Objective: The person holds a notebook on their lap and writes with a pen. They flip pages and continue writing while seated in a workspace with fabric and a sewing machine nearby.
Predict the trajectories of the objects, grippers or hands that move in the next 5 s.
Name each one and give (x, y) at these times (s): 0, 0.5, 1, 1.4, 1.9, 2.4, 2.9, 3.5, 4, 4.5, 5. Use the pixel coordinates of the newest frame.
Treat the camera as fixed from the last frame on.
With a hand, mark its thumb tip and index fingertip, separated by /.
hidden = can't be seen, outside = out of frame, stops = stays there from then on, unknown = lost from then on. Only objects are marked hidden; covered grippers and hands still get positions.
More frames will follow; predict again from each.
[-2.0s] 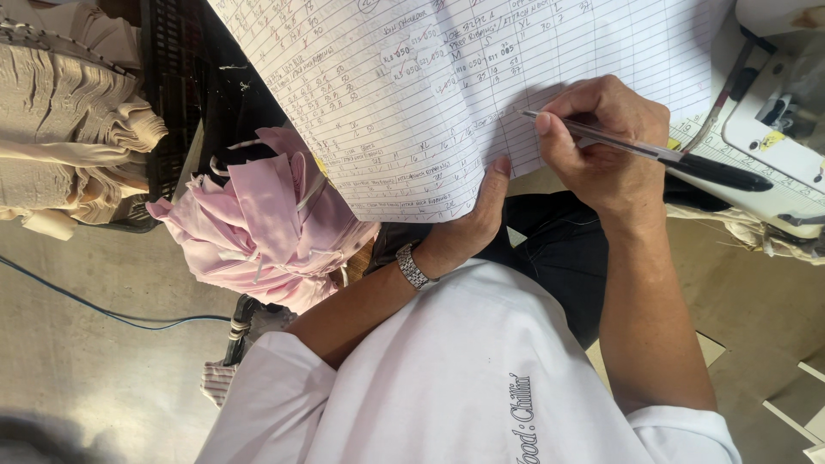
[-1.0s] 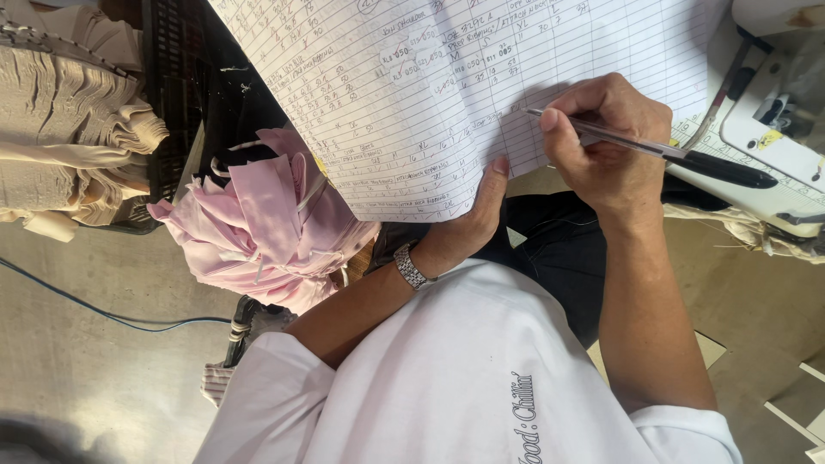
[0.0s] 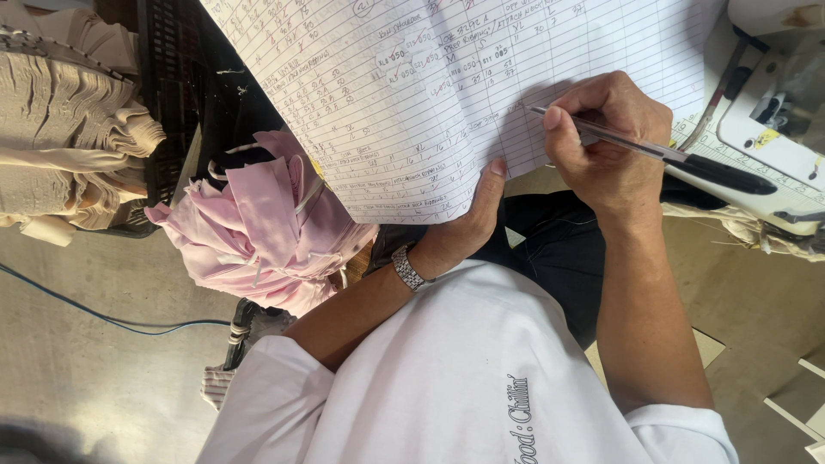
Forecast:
clear ballpoint pen with black cap: (652, 148) (675, 144) (660, 145) (661, 145) (684, 141) (664, 145) (668, 144) (667, 143) (669, 142) (685, 140) (686, 141)
right hand: (552, 111)/(566, 121) (581, 107)/(589, 113) (563, 108)/(572, 115) (564, 109)/(572, 114) (585, 107)/(592, 114) (567, 107)/(576, 113) (572, 107)/(579, 113) (576, 105)/(583, 113) (578, 103)/(584, 113) (594, 99)/(599, 110) (585, 101)/(592, 110)

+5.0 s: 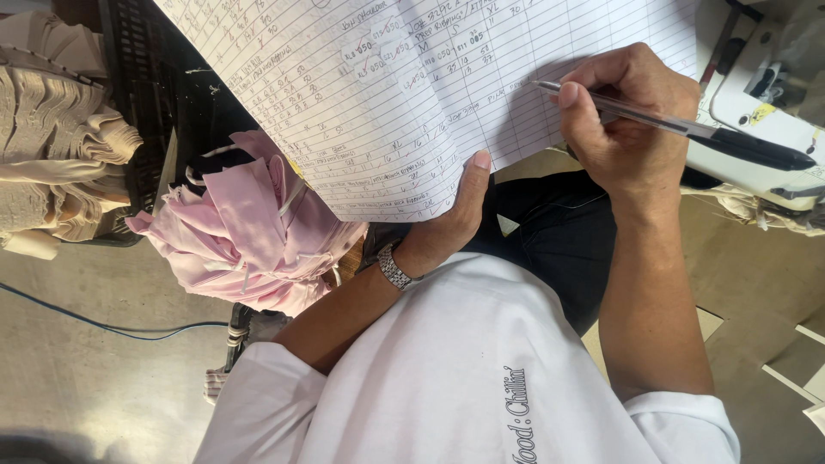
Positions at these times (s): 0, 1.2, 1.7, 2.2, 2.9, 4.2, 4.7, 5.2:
clear ballpoint pen with black cap: (674, 124) (673, 124) (677, 122) (696, 117) (686, 119) (698, 118) (702, 114) (719, 111)
right hand: (566, 85)/(575, 95) (573, 84)/(582, 94) (576, 81)/(588, 93) (595, 75)/(599, 89) (584, 77)/(593, 88) (593, 71)/(600, 86) (603, 67)/(607, 81) (618, 66)/(619, 82)

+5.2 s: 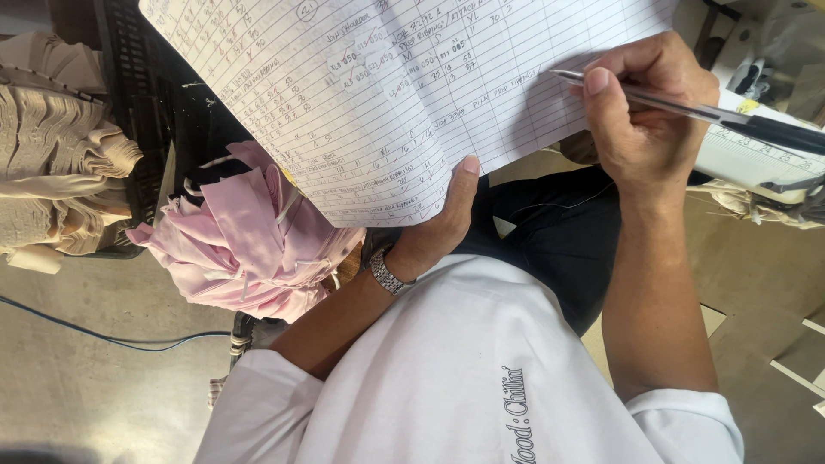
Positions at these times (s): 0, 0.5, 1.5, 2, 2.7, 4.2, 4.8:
clear ballpoint pen with black cap: (696, 110) (693, 105) (688, 108) (697, 105) (700, 103) (725, 94) (720, 91)
right hand: (596, 69)/(600, 83) (599, 62)/(602, 78) (588, 66)/(596, 84) (591, 65)/(598, 82) (599, 58)/(606, 77) (630, 48)/(634, 66) (616, 48)/(621, 71)

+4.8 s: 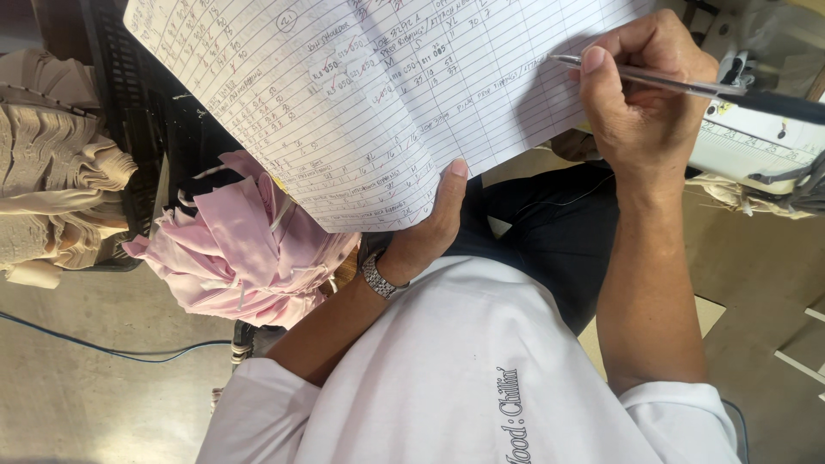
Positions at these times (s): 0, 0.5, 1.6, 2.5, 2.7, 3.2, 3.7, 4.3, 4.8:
clear ballpoint pen with black cap: (696, 86) (704, 83) (712, 82) (726, 80) (721, 80) (724, 79) (728, 75) (736, 71) (754, 67)
right hand: (592, 48)/(600, 70) (599, 45)/(606, 67) (614, 38)/(618, 62) (626, 38)/(629, 57) (619, 37)/(622, 55) (625, 35)/(625, 55) (626, 33)/(628, 56) (631, 29)/(634, 52) (653, 24)/(651, 45)

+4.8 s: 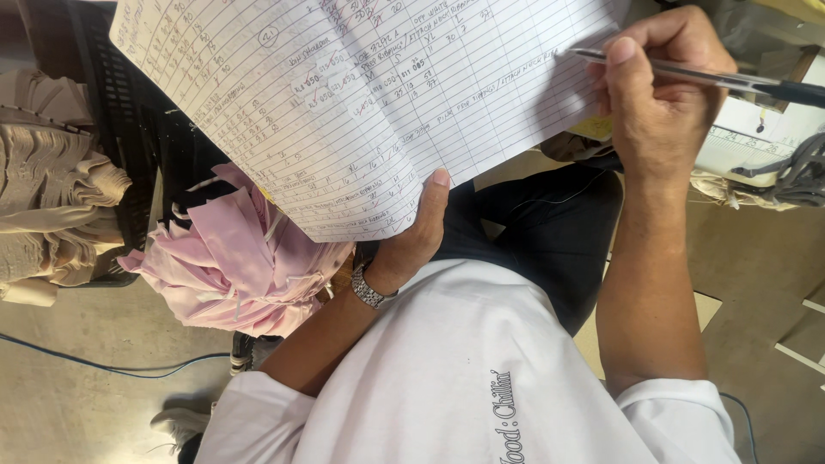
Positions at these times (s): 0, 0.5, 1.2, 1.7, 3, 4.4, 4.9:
lined notebook with handwriting: (362, 94) (359, 95) (361, 95) (360, 93) (350, 92) stops
clear ballpoint pen with black cap: (719, 77) (707, 78) (719, 76) (721, 73) (721, 70) (728, 63) (731, 56)
right hand: (622, 37)/(623, 58) (607, 38)/(614, 61) (620, 32)/(619, 56) (619, 33)/(620, 57) (623, 30)/(615, 59) (638, 26)/(621, 73) (646, 32)/(615, 70)

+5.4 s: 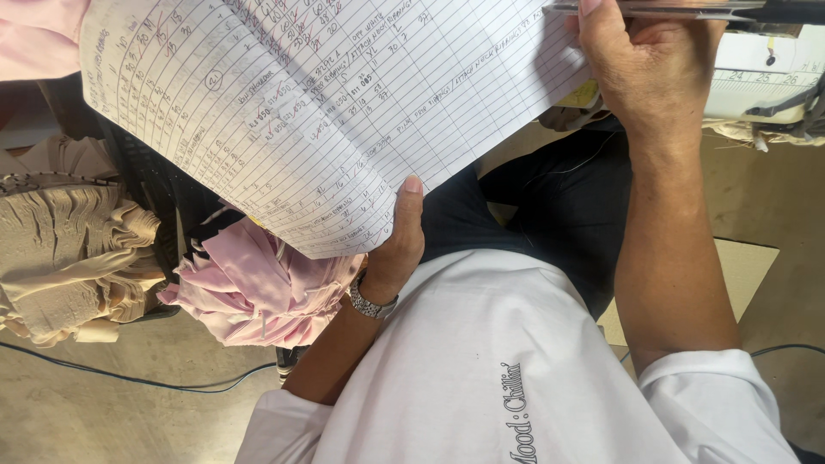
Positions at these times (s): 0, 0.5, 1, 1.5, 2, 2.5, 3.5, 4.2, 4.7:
lined notebook with handwriting: (312, 115) (314, 116) (331, 120) (335, 117) (352, 117) (246, 168) (157, 265) (338, 93) (345, 89)
clear ballpoint pen with black cap: (703, 9) (702, 10) (715, 31) (622, 76) (518, 156) (493, 236) (535, 232) (573, 130) (517, 170)
left hand: (418, 193)/(412, 185) (420, 194)/(411, 185) (426, 200)/(416, 183) (431, 204)/(422, 180) (452, 204)/(440, 194) (391, 256)/(419, 221) (376, 308)/(301, 277) (423, 183)/(427, 188) (426, 170)/(422, 148)
right hand: (602, 5)/(581, 49) outside/(585, 60) (614, 4)/(609, 36) (655, 60)/(632, 38) (476, 147)/(485, 104) (434, 262)/(439, 207) (462, 208)/(479, 205) (524, 152)/(531, 76) (421, 152)/(422, 130)

